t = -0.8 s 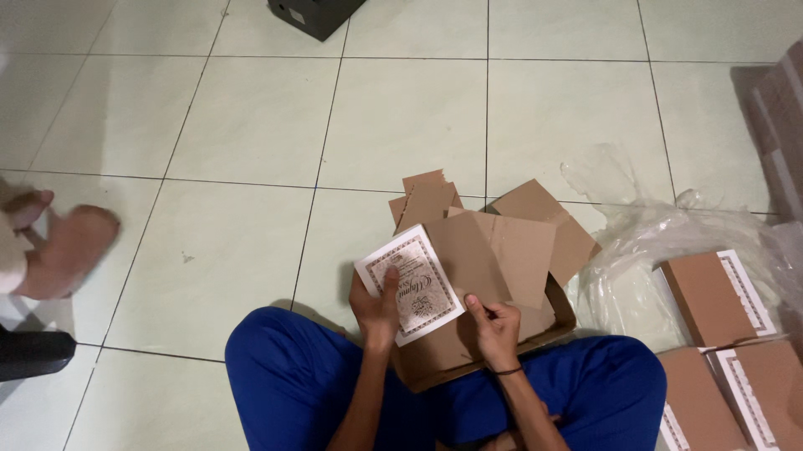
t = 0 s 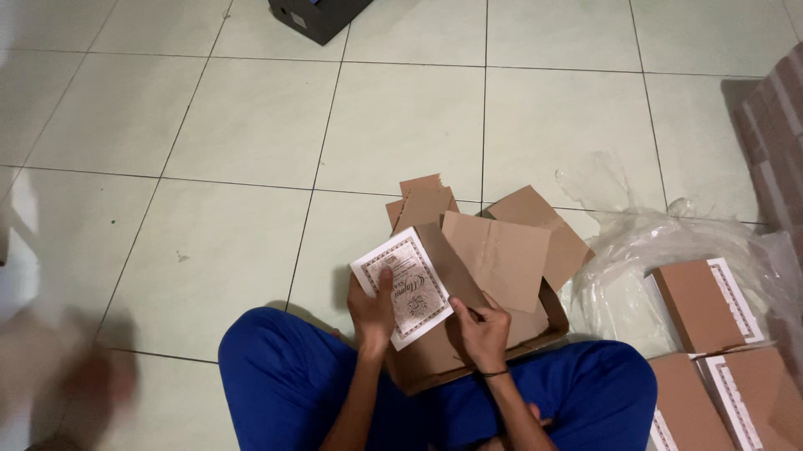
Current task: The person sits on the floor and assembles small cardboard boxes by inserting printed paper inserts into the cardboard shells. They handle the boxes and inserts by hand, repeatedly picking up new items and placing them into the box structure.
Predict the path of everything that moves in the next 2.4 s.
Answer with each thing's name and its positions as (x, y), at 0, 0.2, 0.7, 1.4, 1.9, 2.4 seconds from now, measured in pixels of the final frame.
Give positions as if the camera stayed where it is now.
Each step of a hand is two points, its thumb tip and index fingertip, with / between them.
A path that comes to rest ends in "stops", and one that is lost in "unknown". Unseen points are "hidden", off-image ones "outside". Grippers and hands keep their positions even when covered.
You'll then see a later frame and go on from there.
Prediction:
white printed paper insert stack: (403, 287) (405, 288) (412, 293) (417, 295) stops
brown folded cardboard shell: (449, 267) (450, 264) (458, 281) (473, 269) stops
left hand: (386, 276)/(381, 274) (385, 277)/(380, 274) (400, 280)/(388, 277) (402, 280)/(393, 276) (426, 301)/(397, 278) (429, 302)/(402, 280)
right hand: (454, 305)/(478, 338) (457, 307)/(486, 337) (457, 303)/(457, 307) (472, 297)/(472, 307) (472, 299)/(475, 306) (476, 301)/(480, 316)

